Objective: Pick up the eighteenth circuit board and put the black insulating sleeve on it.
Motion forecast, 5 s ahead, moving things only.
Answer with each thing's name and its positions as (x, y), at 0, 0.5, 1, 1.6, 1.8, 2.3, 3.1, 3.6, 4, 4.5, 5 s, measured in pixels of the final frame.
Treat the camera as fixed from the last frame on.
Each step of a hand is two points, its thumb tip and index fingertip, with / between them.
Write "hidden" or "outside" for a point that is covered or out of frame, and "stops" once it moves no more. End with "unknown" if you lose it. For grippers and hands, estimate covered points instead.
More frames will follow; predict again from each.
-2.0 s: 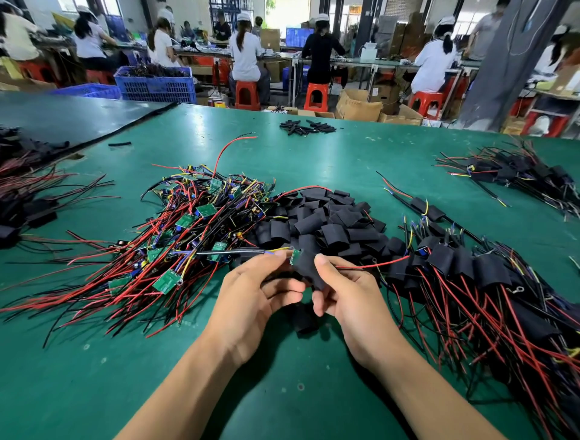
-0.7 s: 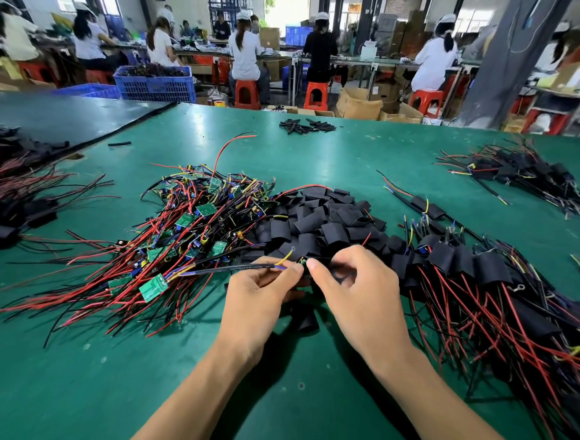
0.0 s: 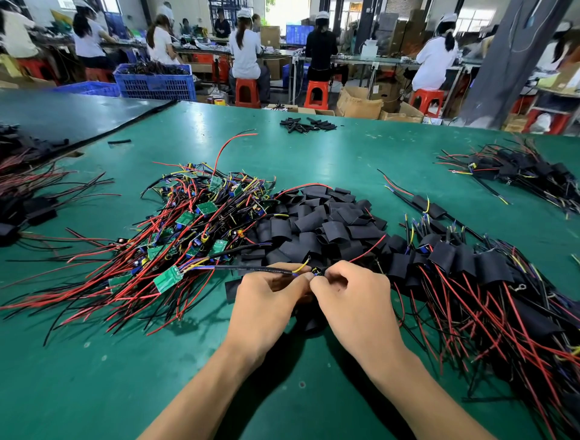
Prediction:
small green circuit board with red, black and yellow wires: (317, 272) (303, 264) (309, 259) (319, 266) (315, 267) (311, 266) (314, 270) (309, 256) (307, 258) (308, 264) (308, 269)
black insulating sleeve: (333, 279) (319, 265) (325, 255) (331, 262) (324, 266) (318, 266) (319, 269) (313, 256) (310, 258) (311, 264) (310, 270)
left hand: (310, 276)/(316, 276) (293, 263)/(298, 265) (304, 264)/(315, 266) (313, 270)/(320, 265) (309, 270)/(315, 263) (308, 270)/(314, 260) (312, 273)/(314, 266) (297, 261)/(300, 267) (302, 265)/(295, 253) (295, 264)/(297, 264) (292, 265)/(291, 265)
right hand: (320, 280)/(324, 290) (337, 262)/(333, 276) (340, 237)/(316, 251) (332, 245)/(314, 255) (326, 249)/(311, 261) (320, 252)/(307, 266) (319, 255)/(311, 263) (311, 264)/(314, 247) (307, 266)/(311, 258) (308, 270)/(310, 262) (303, 271)/(307, 276)

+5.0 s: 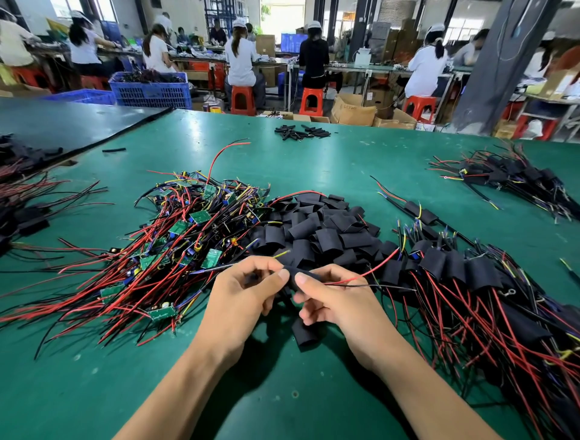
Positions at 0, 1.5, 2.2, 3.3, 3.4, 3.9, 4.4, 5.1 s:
small green circuit board with red, black and yellow wires: (301, 277) (297, 275) (294, 281) (298, 273) (295, 274) (289, 269) (299, 269) (298, 275)
left hand: (285, 272)/(284, 273) (282, 280)/(291, 270) (284, 280)/(284, 282) (297, 276)/(295, 269) (296, 278)/(294, 271) (288, 270)/(292, 270) (292, 273)/(298, 263) (297, 282)/(296, 272)
right hand: (296, 279)/(301, 283) (302, 273)/(305, 287) (297, 280)/(298, 291) (308, 269)/(303, 284) (306, 271)/(300, 286) (297, 274)/(298, 290) (310, 262)/(305, 280) (310, 268)/(306, 290)

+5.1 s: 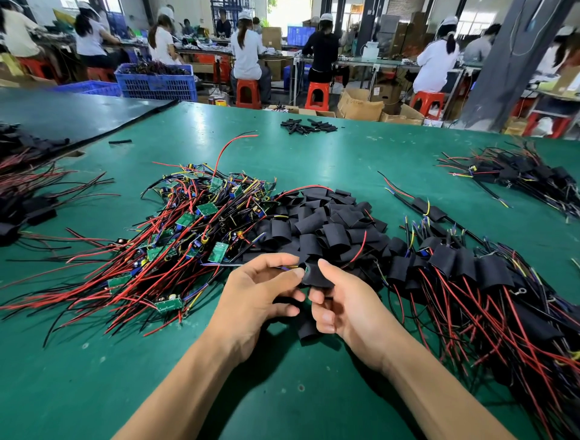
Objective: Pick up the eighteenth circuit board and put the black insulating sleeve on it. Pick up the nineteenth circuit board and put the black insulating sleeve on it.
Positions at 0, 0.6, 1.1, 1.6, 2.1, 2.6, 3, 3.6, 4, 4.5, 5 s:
small green circuit board with red, black and yellow wires: (304, 269) (306, 276) (307, 266) (306, 262) (309, 264) (310, 273) (423, 230) hidden hidden hidden hidden
black insulating sleeve: (316, 275) (314, 281) (315, 266) (309, 262) (311, 264) (311, 274) (423, 230) hidden hidden hidden hidden
small green circuit board with blue and yellow components and wires: hidden hidden hidden hidden hidden hidden hidden hidden (209, 268) (260, 282) (287, 241)
left hand: (304, 276)/(303, 266) (302, 284)/(303, 276) (290, 266)/(294, 264) (293, 267)/(290, 256) (300, 269)/(300, 259) (303, 273)/(307, 254) (286, 262)/(288, 252) (229, 272)/(234, 248) (230, 259)/(234, 246) (293, 272)/(308, 254) (294, 266)/(303, 270)
right hand: (317, 263)/(313, 284) (310, 269)/(316, 293) (326, 261)/(322, 263) (322, 263)/(323, 257) (323, 261)/(322, 260) (311, 262)/(308, 275) (431, 234)/(399, 232) (365, 246)/(365, 222) (390, 246)/(420, 228) (303, 259)/(292, 266) (369, 232)/(357, 227)

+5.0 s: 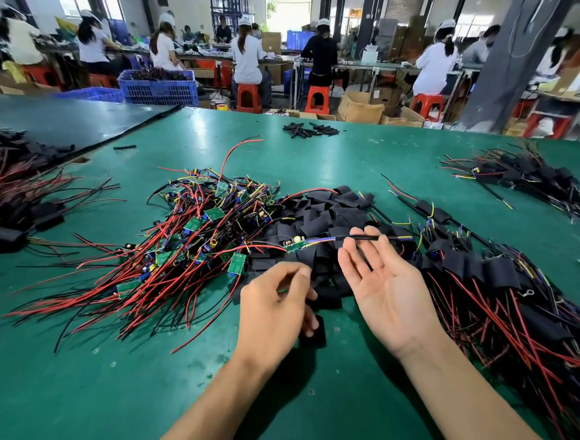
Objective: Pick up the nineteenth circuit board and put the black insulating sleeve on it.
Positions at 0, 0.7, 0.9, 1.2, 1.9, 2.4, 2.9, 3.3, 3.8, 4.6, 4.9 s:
small green circuit board with blue and yellow components and wires: (295, 245) (322, 274) (333, 259) (329, 266) (327, 288) (285, 250) (290, 257) (289, 270) (292, 272) (276, 270) (270, 269)
black insulating sleeve: (314, 333) (314, 333) (314, 333) (314, 333) (314, 333) (314, 320) (339, 280) (337, 272) (323, 269) (315, 273) (310, 275)
left hand: (302, 270)/(311, 273) (313, 266)/(326, 271) (311, 271)/(321, 257) (309, 269)/(325, 268) (328, 294)/(323, 279) (286, 259)/(287, 236) (286, 259)/(287, 251) (298, 277)/(293, 259) (311, 278)/(306, 267) (298, 269)/(292, 263) (293, 266)/(288, 262)
right hand: (377, 235)/(365, 230) (322, 253)/(306, 268) (340, 251)/(335, 244) (338, 255)/(326, 233) (329, 253)/(318, 245) (297, 337)/(297, 303) (326, 278)/(343, 259) (316, 284)/(330, 262) (309, 289)/(311, 257) (322, 272)/(330, 271) (327, 276)/(324, 269)

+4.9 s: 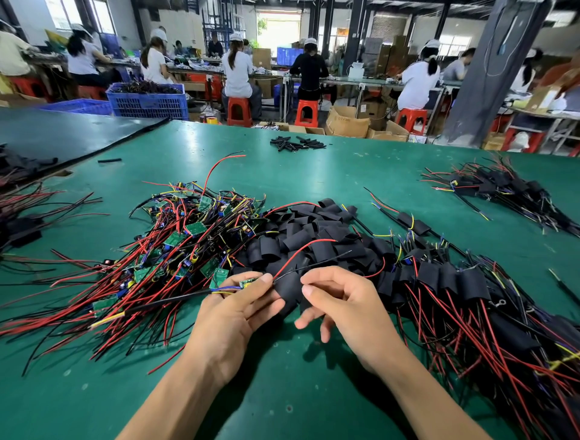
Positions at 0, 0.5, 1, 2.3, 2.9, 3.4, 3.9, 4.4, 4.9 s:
small green circuit board with blue and yellow components and wires: (249, 284) (251, 288) (245, 284) (246, 285) (295, 276) (332, 257) (324, 264) (300, 269) (296, 272)
black insulating sleeve: (289, 289) (291, 296) (334, 259) (331, 261) (336, 261) (355, 252) (348, 258) (325, 265) (320, 268)
left hand: (272, 281)/(267, 276) (274, 284)/(269, 278) (268, 279)/(262, 274) (275, 283)/(269, 280) (282, 288)/(288, 274) (265, 269)/(264, 317) (305, 287)/(309, 294) (285, 274)/(289, 275) (292, 293)/(283, 276)
right hand: (306, 290)/(303, 283) (292, 308)/(282, 283) (328, 264)/(332, 252) (318, 266)/(322, 260) (332, 263)/(334, 268) (362, 248)/(359, 254) (354, 250)/(351, 257) (318, 267)/(322, 278) (314, 273)/(315, 275)

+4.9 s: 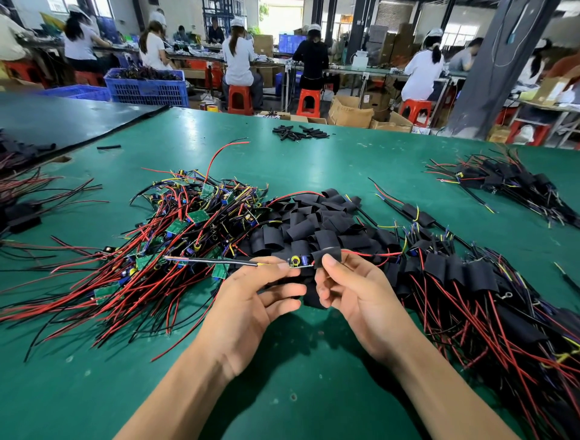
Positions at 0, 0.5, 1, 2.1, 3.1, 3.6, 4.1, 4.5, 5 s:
small green circuit board with blue and yellow components and wires: (301, 261) (304, 264) (303, 263) (299, 266) (296, 269) (294, 275) (297, 274) (291, 271) (298, 271)
black insulating sleeve: (327, 257) (323, 258) (324, 258) (312, 262) (306, 265) (300, 272) (301, 272) (294, 269) (301, 271)
left hand: (298, 282)/(287, 265) (300, 277)/(302, 263) (297, 274)/(302, 263) (295, 279)/(298, 266) (294, 281)/(290, 268) (292, 286)/(282, 275) (294, 286)/(298, 268) (289, 277)/(288, 262) (283, 270)/(283, 270)
right hand: (320, 263)/(320, 265) (325, 256)/(307, 253) (321, 261)/(312, 252) (319, 246)/(305, 247) (321, 252)/(295, 247) (314, 258)/(287, 253) (317, 258)/(298, 261) (303, 266)/(293, 259) (299, 280)/(299, 271)

